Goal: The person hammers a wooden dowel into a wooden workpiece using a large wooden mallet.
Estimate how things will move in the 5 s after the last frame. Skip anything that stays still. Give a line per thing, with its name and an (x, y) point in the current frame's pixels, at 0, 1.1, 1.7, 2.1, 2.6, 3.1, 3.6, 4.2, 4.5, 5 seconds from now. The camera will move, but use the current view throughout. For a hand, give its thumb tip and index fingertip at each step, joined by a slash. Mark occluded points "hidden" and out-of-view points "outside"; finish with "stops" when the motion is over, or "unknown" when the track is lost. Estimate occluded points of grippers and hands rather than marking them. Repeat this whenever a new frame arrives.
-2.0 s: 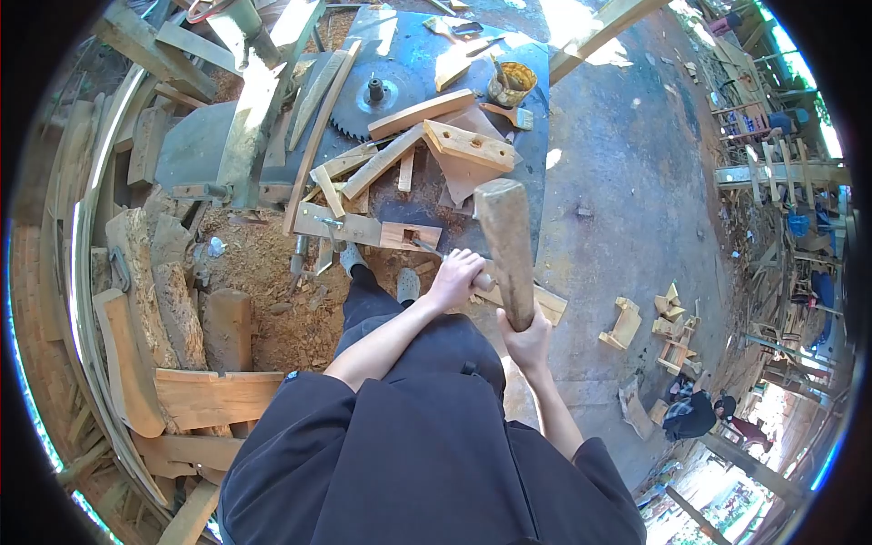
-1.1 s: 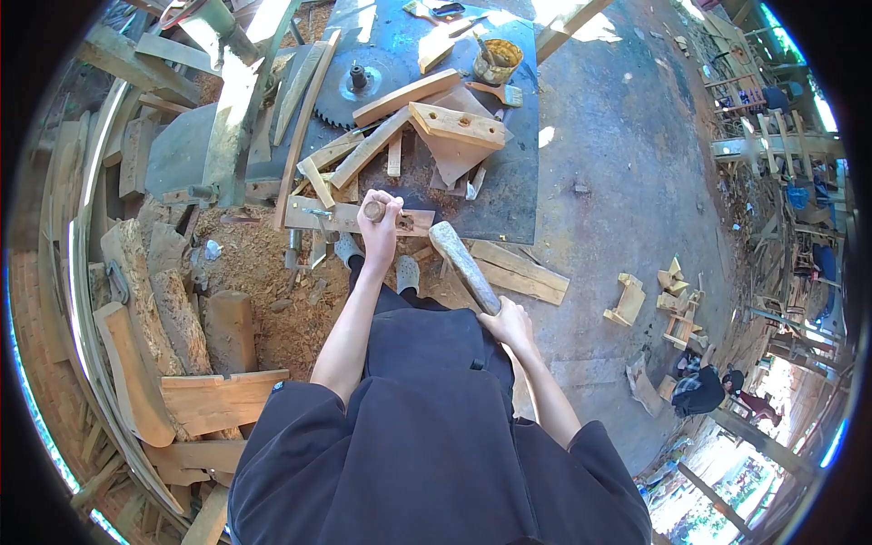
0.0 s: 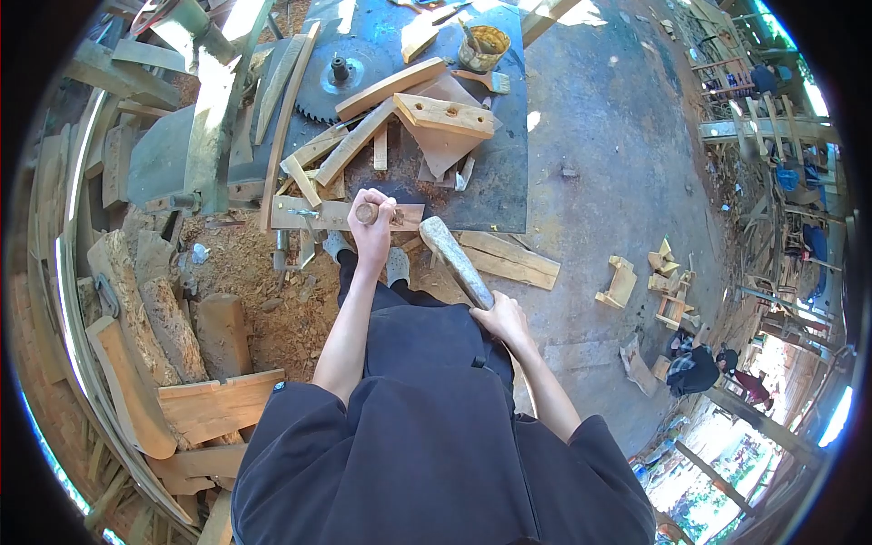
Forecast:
large wooden mallet: (458, 264) (428, 242) (417, 269) (423, 237) (501, 218) (525, 244) (479, 265) (464, 266) (457, 263) (456, 263)
chisel with round wooden handle: (371, 214) hidden hidden hidden (438, 216) (429, 246) (331, 244) (349, 218) (350, 217) (360, 214)
left hand: (391, 199)/(383, 208) (431, 206)/(425, 202) (413, 203)/(406, 212) (425, 199)/(418, 196) (456, 217)/(447, 210) (454, 244)/(445, 247) (331, 217)/(330, 224) (364, 199)/(361, 212) (370, 194)/(365, 208) (381, 192)/(376, 207)
right hand: (475, 310)/(490, 305) (466, 292)/(483, 276) (459, 304)/(475, 284) (469, 291)/(494, 276) (495, 284)/(508, 275) (508, 299)/(519, 292) (485, 311)/(498, 308) (474, 312)/(488, 309) (469, 308)/(481, 307) (469, 308)/(481, 306)

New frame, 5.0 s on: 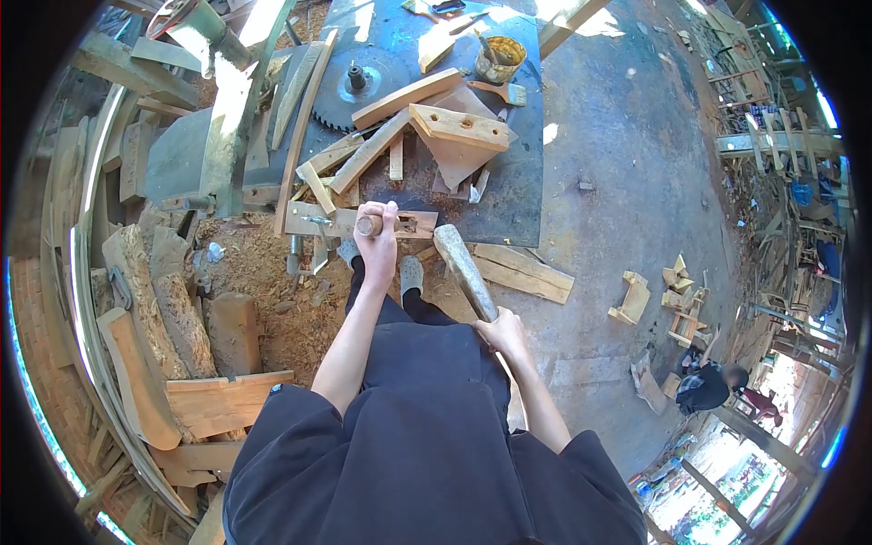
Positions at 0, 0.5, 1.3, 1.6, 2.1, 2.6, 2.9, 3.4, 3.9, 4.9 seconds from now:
large wooden mallet: (467, 277) (471, 269) (425, 257) (443, 256) (545, 264) (474, 270) (467, 274) (471, 276) (469, 277) (455, 247)
chisel with round wooden handle: (372, 225) (367, 222) hidden hidden (419, 225) (373, 211) (379, 211) (386, 213) (387, 214) hidden
left hand: (393, 204)/(388, 218) (390, 205)/(382, 216) (429, 215)/(421, 226) (441, 219)/(436, 227) (442, 211)/(430, 221) (396, 193)/(390, 206) (401, 194)/(396, 207) (406, 193)/(400, 207) (405, 194)/(401, 208) (441, 211)/(434, 213)
right hand: (477, 322)/(490, 320) (483, 317)/(495, 310) (463, 322)/(478, 303) (470, 319)/(486, 305) (516, 324)/(535, 313) (476, 313)/(492, 314) (468, 319)/(485, 320) (472, 321)/(485, 326) (471, 321)/(485, 322) (485, 313)/(499, 303)

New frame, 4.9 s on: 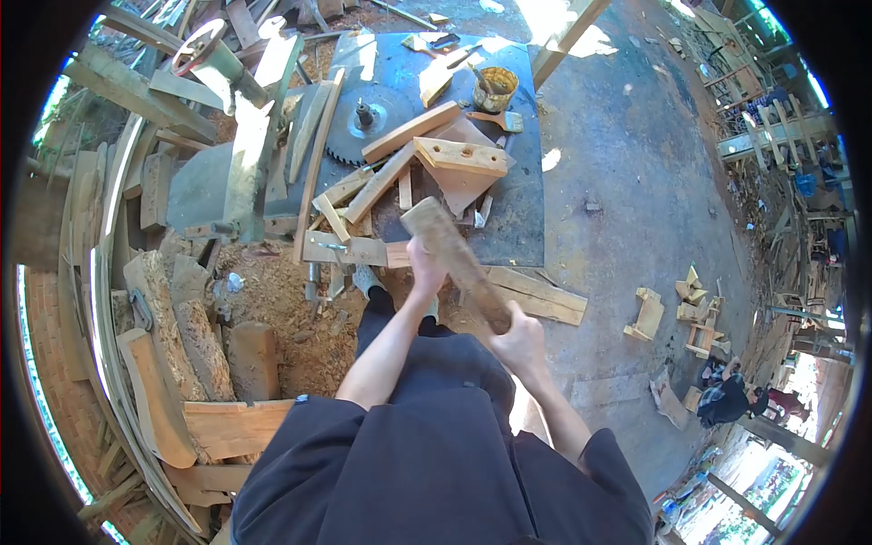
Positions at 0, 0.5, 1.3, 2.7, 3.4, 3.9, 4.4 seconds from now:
large wooden mallet: (458, 264) (469, 254) (492, 254) (493, 278) (517, 268) (508, 266) (490, 261)
chisel with round wooden handle: hidden hidden (417, 239) (443, 252) (376, 236) (391, 237) (397, 241)
left hand: (445, 234)/(439, 236) (460, 245)/(458, 237) (433, 226)/(428, 234) (469, 247)/(463, 245) (393, 219)/(388, 227) (411, 223)/(405, 231) (414, 227)/(408, 232)

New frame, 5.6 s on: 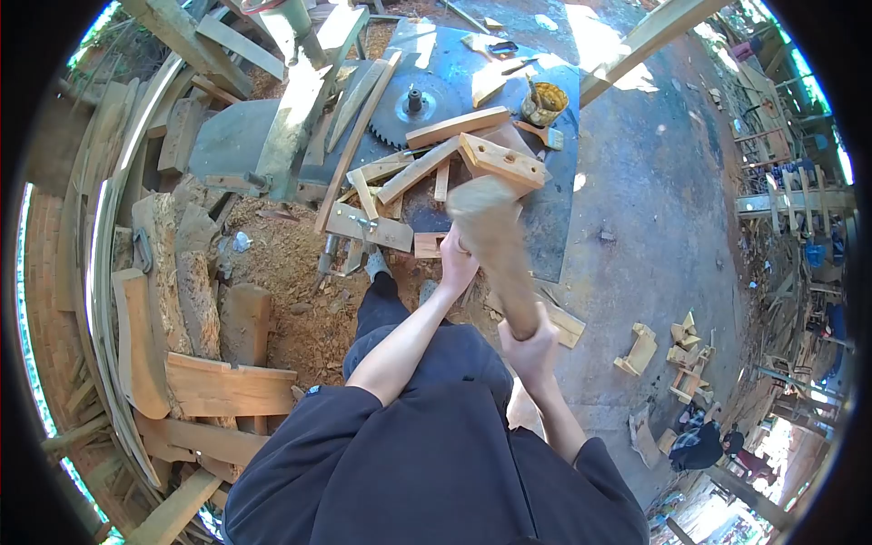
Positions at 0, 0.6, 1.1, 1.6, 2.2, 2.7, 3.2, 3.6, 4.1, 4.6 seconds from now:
large wooden mallet: (499, 256) (565, 281) (565, 288) (537, 282) (540, 285) (541, 282) (538, 281) (537, 282) (518, 267) (440, 247)
chisel with round wooden handle: hidden (490, 263) (437, 227) (420, 219) (428, 218) (431, 223) (431, 224) (432, 224) (444, 233) (436, 234)
left hand: (484, 242)/(476, 234) (501, 266)/(495, 259) (453, 217)/(448, 221) (440, 206)/(432, 214) (446, 205)/(439, 211) (450, 210)/(443, 216) (450, 211)/(443, 217) (451, 211)/(443, 217) (461, 219)/(452, 224) (425, 217)/(420, 217)
right hand: (504, 320)/(519, 309) (524, 331)/(534, 327) (535, 333)/(542, 340) (515, 332)/(522, 333) (516, 334)/(523, 335) (519, 331)/(524, 331) (519, 330)/(525, 329) (516, 331)/(524, 332) (521, 327)/(534, 325) (473, 308)/(493, 295)

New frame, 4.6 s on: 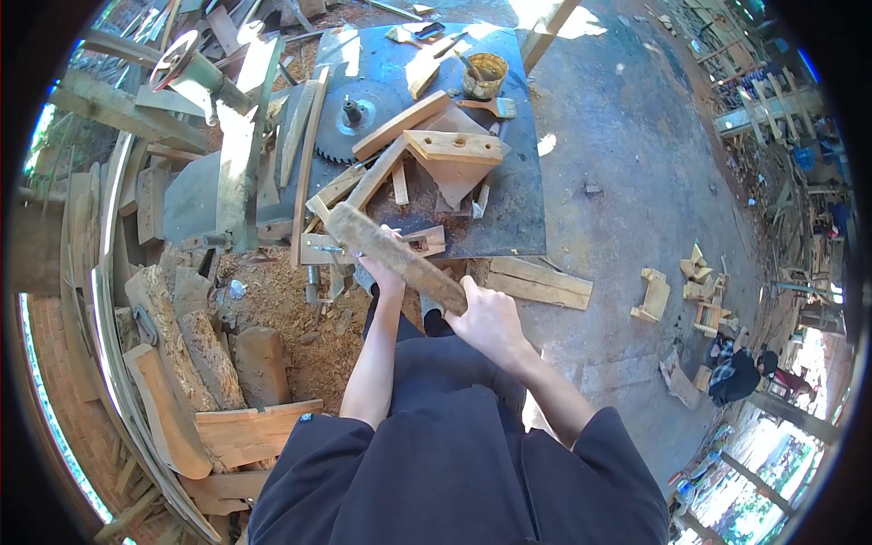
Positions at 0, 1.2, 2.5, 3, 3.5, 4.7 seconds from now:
large wooden mallet: (399, 259) (411, 289) (514, 228) (488, 233) (507, 245) (500, 285)
chisel with round wooden handle: (399, 243) hidden (445, 237) (444, 237) (467, 263) (373, 237)
left hand: (384, 230)/(379, 231) (411, 226)/(410, 232) (453, 222)/(441, 226) (453, 232)/(439, 227) (482, 259)/(477, 254) (389, 218)/(385, 229)
right hand: (449, 312)/(466, 293) (477, 331)/(492, 307) (516, 304)/(528, 296) (507, 301)/(519, 290) (508, 310)/(521, 306) (509, 335)/(523, 332)

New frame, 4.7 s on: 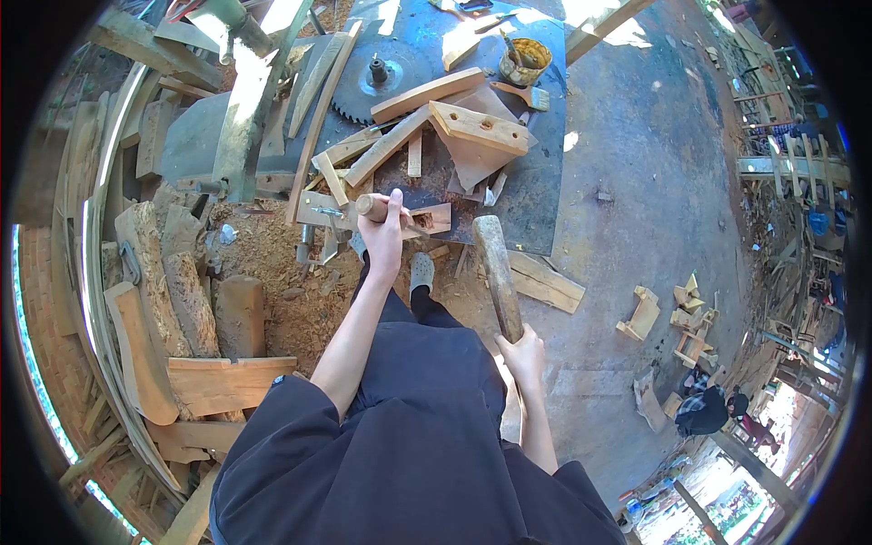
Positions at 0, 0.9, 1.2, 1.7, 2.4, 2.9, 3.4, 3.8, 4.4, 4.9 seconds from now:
large wooden mallet: (500, 281) (501, 278) (498, 278) (496, 278) (454, 252) (377, 257) (481, 290) (502, 260) (512, 282) (485, 289)
chisel with round wooden handle: (379, 210) (388, 206) (388, 207) (394, 217) (404, 225) (410, 231) (397, 227) (388, 224) (371, 218) (391, 215)
left hand: (399, 192)/(393, 202) (404, 184)/(397, 195) (404, 186)/(397, 197) (413, 196)/(409, 205) (440, 222)/(437, 216) (434, 215)/(429, 226) (456, 225)/(454, 221) (491, 240)/(487, 232) (394, 201)/(388, 210) (417, 203)/(411, 212)
right hand: (500, 334)/(514, 333) (501, 330)/(515, 328) (500, 330)/(515, 328) (496, 332)/(513, 330) (483, 323)/(507, 313) (460, 335)/(487, 316) (487, 332)/(515, 317) (497, 329)/(524, 320) (504, 330)/(518, 332) (483, 338)/(506, 339)

